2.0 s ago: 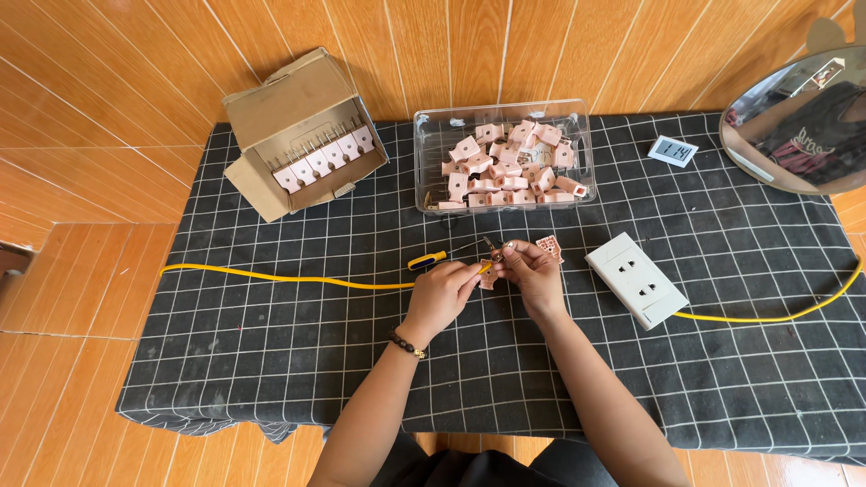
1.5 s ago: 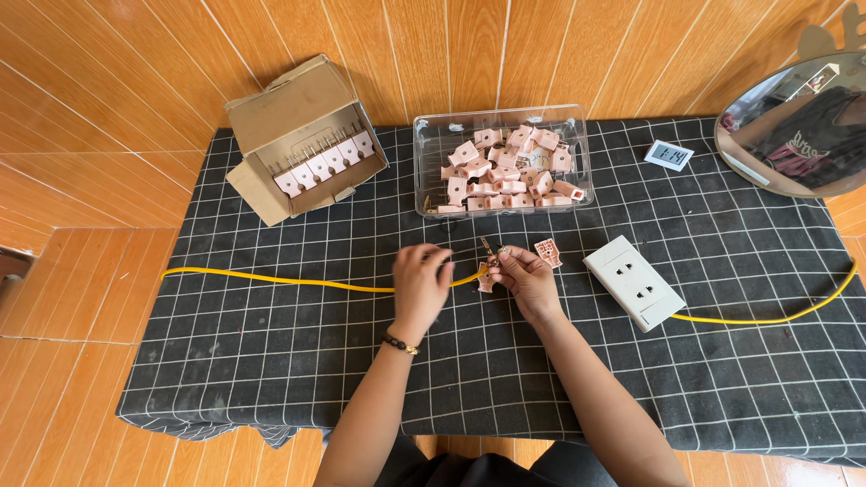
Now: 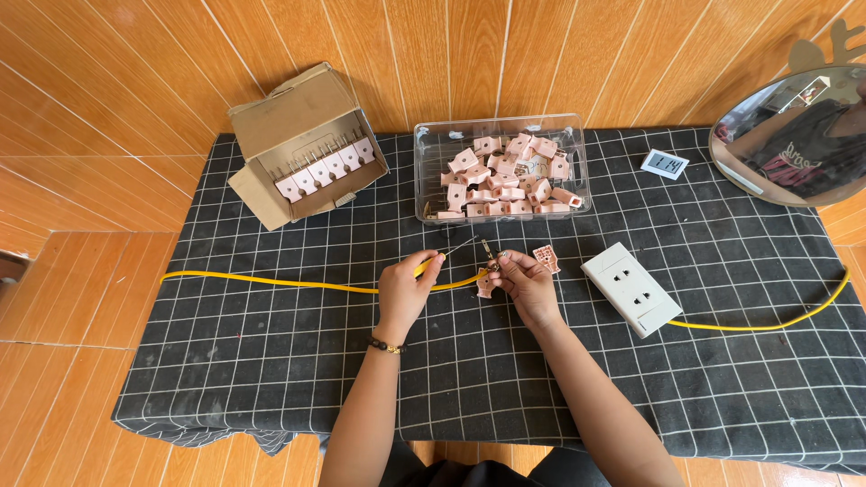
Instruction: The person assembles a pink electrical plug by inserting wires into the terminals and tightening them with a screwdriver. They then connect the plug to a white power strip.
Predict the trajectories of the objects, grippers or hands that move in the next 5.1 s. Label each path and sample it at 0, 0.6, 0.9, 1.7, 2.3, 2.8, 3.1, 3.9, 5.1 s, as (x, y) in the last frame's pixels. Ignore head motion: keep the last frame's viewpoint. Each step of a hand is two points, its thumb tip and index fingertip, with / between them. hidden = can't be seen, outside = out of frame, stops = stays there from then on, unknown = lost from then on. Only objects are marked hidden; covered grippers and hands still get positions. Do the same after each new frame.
left hand: (439, 259)/(435, 254) (440, 265)/(441, 254) (438, 266)/(439, 261) (438, 267)/(439, 266) (444, 269)/(449, 262) (438, 261)/(445, 261) (444, 265)/(454, 258) (443, 262)/(447, 272) (466, 286)/(467, 275)

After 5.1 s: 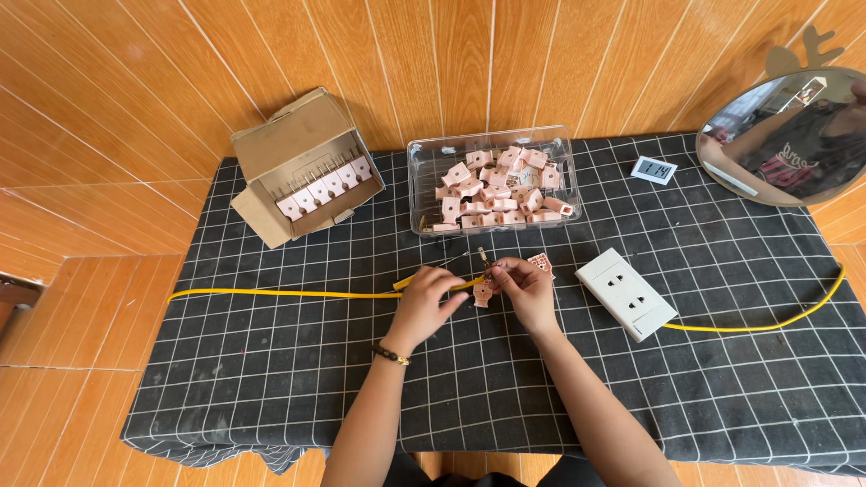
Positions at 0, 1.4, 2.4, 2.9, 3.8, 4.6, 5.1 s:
pink plug shell half (cover): (483, 294) (483, 294) (483, 294) (483, 293) (488, 289) (508, 264) (508, 261)
left hand: (463, 295)/(464, 285) (465, 292)/(469, 284) (465, 293)/(469, 285) (465, 293)/(471, 286) (464, 292)/(470, 286) (467, 292)/(477, 276) (473, 291)/(485, 273)
right hand: (494, 269)/(494, 266) (505, 264)/(508, 259) (481, 292)/(491, 273) (482, 292)/(489, 277) (477, 301)/(490, 279) (493, 274)/(502, 250) (500, 266)/(497, 251)

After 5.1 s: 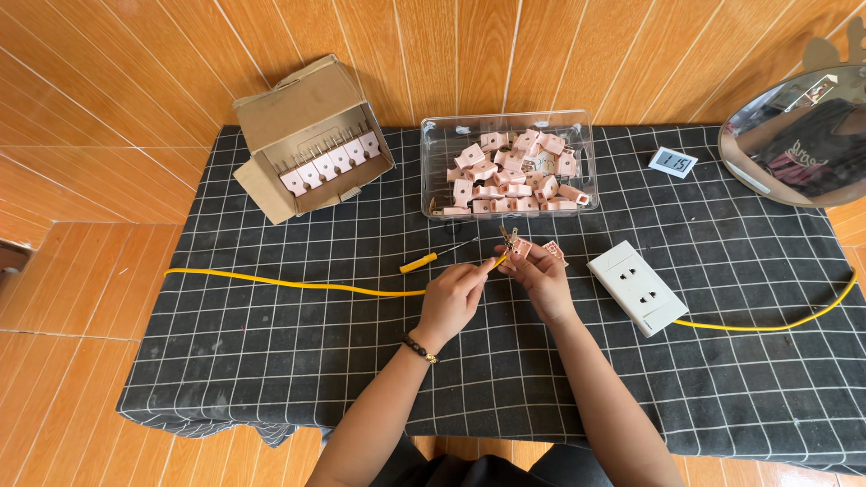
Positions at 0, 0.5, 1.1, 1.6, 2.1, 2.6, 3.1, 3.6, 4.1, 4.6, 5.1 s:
pink plug shell half (cover): (520, 249) (471, 260) stops
pink plug shell half (base): (553, 252) (553, 252) hidden hidden (540, 258) (534, 254) (528, 253) (522, 256) (519, 255) stops
left hand: (482, 278)/(496, 260) (478, 275)/(490, 257) (477, 274)/(488, 257) (502, 282)/(519, 264) (491, 273)/(504, 255) (491, 276)/(501, 256) (488, 281)/(504, 265) (486, 280)/(504, 267) (486, 279)/(503, 267) stops
right hand: (511, 254)/(507, 238) (493, 282)/(503, 239) (543, 254)/(538, 240) (543, 255)/(546, 238) (541, 257)/(543, 236) (530, 240)/(532, 232) (525, 248)/(518, 238) (523, 254)/(510, 238) (520, 258)/(510, 235) (513, 263)/(508, 234) (511, 257)/(506, 239)

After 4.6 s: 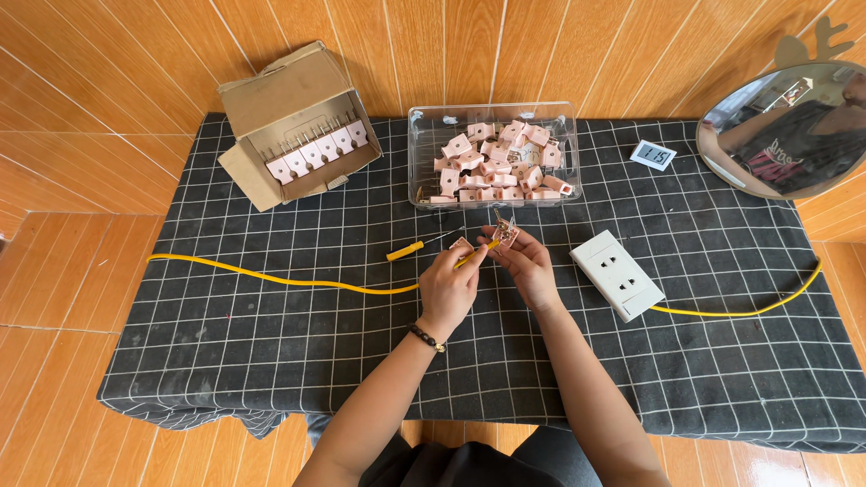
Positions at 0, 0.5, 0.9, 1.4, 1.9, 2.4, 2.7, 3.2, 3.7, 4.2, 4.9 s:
pink plug shell half (base): (505, 235) (504, 236) (508, 240) (500, 242) (480, 257) (479, 256) (479, 255) (488, 246) stops
left hand: (474, 262)/(486, 249) (472, 262)/(485, 250) (476, 266)/(488, 254) (485, 260)/(483, 243) (472, 249)/(477, 234) (470, 246)/(475, 245) (468, 244)/(472, 248) (474, 252)/(469, 242) (480, 260)/(480, 242) (482, 259)/(484, 252) (476, 261)/(476, 276)
right hand: (501, 248)/(496, 220) (499, 242)/(494, 225) (505, 236)/(495, 232) (498, 240)/(489, 236) (467, 258)/(463, 251) (467, 260)/(459, 252) (470, 256)/(461, 246) (478, 248)/(479, 237) (484, 248)/(484, 237) (487, 246)/(482, 236) (483, 250)/(487, 242)

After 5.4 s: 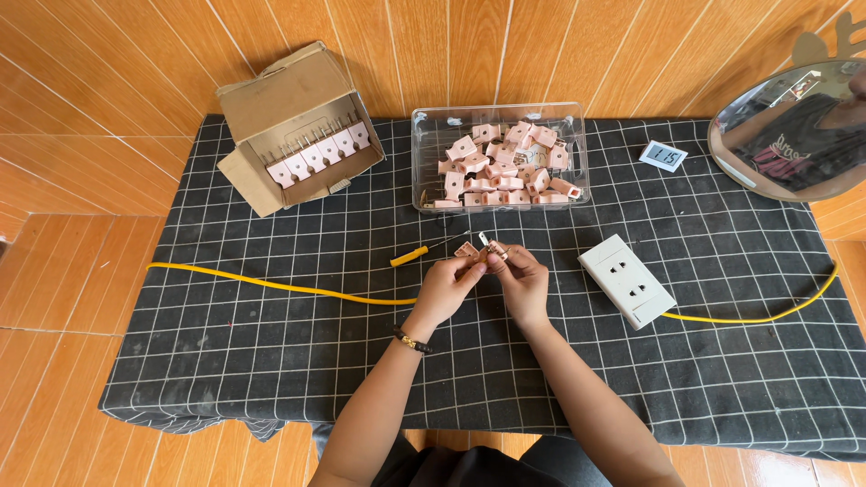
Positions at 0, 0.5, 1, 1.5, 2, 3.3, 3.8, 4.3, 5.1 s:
pink plug shell half (base): (497, 250) (498, 251) (496, 252) (483, 258) (482, 263) (468, 278) (466, 285) (465, 290) (486, 255)
left hand: (484, 265)/(487, 265) (482, 262)/(486, 260) (482, 262)/(485, 263) (473, 251)/(474, 239) (465, 250)/(477, 237) (465, 247)/(473, 257) (468, 256)/(471, 273) (472, 265)/(468, 281) (480, 272)/(481, 270)
right hand: (490, 254)/(492, 246) (497, 249)/(494, 240) (496, 251)/(489, 250) (480, 259)/(477, 257) (476, 262)/(471, 258) (469, 268)/(460, 278) (463, 277)/(456, 285) (457, 293)/(455, 298) (483, 252)/(478, 256)

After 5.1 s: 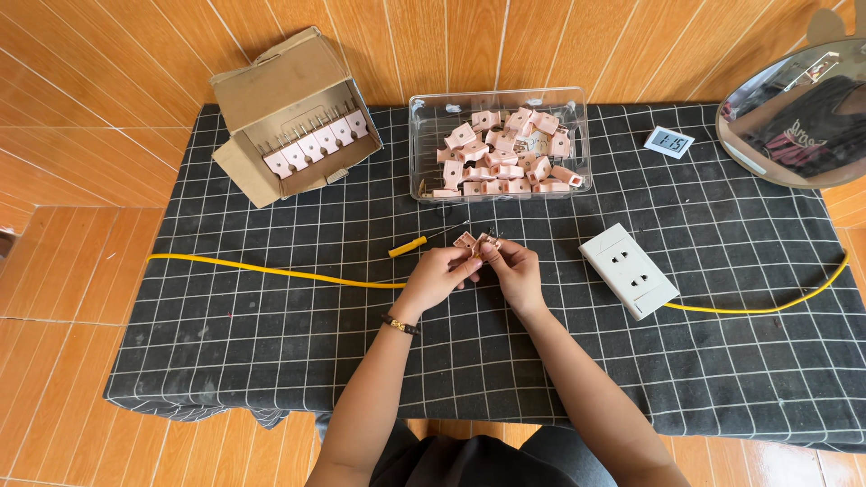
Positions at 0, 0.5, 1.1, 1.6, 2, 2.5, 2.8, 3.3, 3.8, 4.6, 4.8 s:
yellow cable with metal prongs: (325, 280) (327, 282) (325, 280) (321, 299) (319, 298) (323, 280) stops
pink plug shell half (cover): (464, 242) (464, 242) (464, 242) (466, 243) (464, 247) (456, 235) (454, 235) (474, 244) (479, 242) stops
pink plug shell half (base): (486, 245) (488, 243) (489, 244) (463, 262) (463, 256) (489, 245) (493, 241) (495, 239) (495, 240) (491, 249) (491, 249)
left hand: (479, 262)/(481, 260) (482, 259)/(486, 260) (481, 256)/(475, 268) (453, 238)/(464, 231) (465, 271)/(472, 248) (464, 250)/(463, 218) (467, 249)/(460, 227) (479, 258)/(478, 240) (483, 260)/(474, 246) (478, 261)/(488, 246) (478, 261)/(488, 244)
right hand: (482, 242)/(477, 246) (487, 240)/(479, 239) (483, 237)/(472, 254) (455, 259)/(451, 275) (452, 260)/(448, 274) (489, 240)/(474, 247) (492, 235)/(478, 241) (492, 232)/(481, 246) (491, 235)/(481, 246) (485, 245)/(474, 250) (484, 246)/(476, 252)

